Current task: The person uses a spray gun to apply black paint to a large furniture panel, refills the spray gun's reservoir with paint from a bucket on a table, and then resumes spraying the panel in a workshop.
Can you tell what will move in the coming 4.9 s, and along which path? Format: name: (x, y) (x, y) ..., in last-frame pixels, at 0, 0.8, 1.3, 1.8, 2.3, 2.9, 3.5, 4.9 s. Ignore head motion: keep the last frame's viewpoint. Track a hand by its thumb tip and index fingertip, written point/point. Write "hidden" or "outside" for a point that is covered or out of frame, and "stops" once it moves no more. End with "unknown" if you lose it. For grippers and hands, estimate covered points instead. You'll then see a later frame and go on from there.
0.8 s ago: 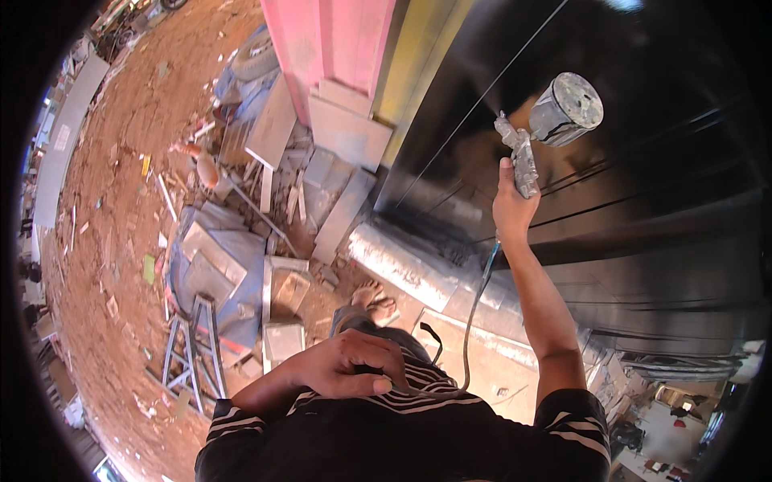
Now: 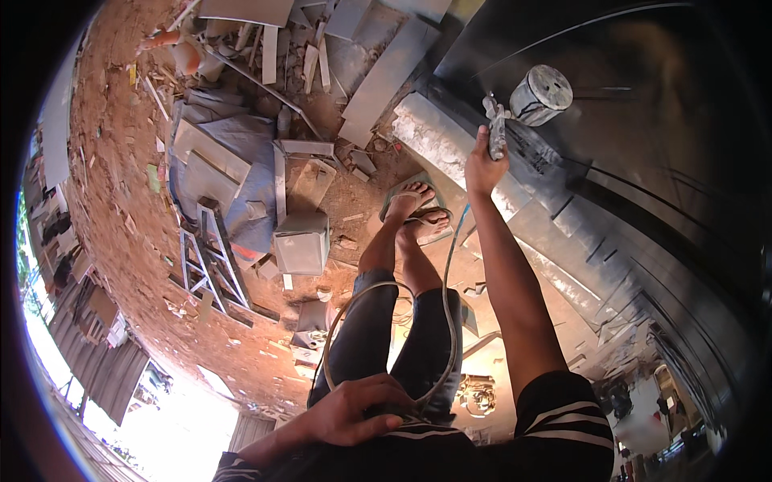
metal spray gun with paint cup: (509, 113) (457, 114) (510, 96) hidden hidden hidden hidden hidden
grey air hose: (452, 349) (420, 270) (461, 347) outside hidden hidden hidden outside
left hand: (400, 424)/(409, 405) (396, 324)/(395, 316) (407, 412)/(415, 397) outside unknown
right hand: (483, 128)/(484, 137) (441, 120)/(444, 128) (479, 108)/(478, 117) unknown

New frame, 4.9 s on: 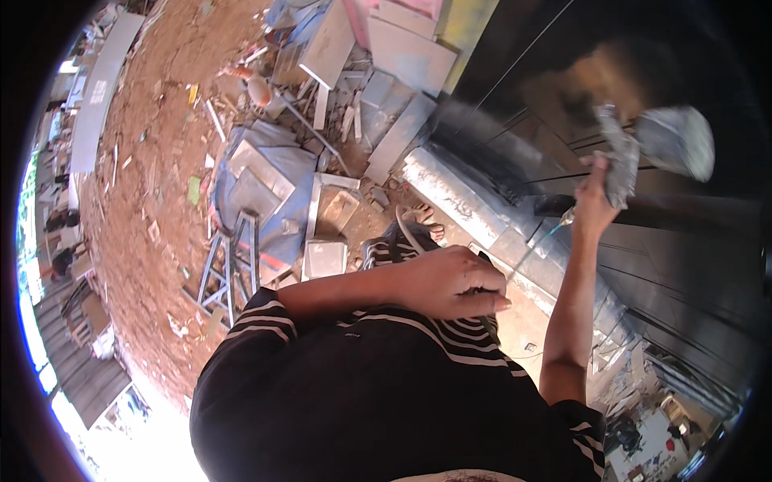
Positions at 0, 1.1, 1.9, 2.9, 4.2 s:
metal spray gun with paint cup: (632, 147) (504, 147) hidden hidden (347, 378)
grey air hose: (521, 263) (414, 214) (360, 81) (323, 13) (355, 199)
left hand: (494, 308)/(490, 301) (438, 200)/(431, 199) (352, 53)/(367, 74) (317, 27)/(332, 41) (413, 128)/(446, 132)
right hand: (601, 156)/(598, 154) (477, 154)/(479, 167) unknown

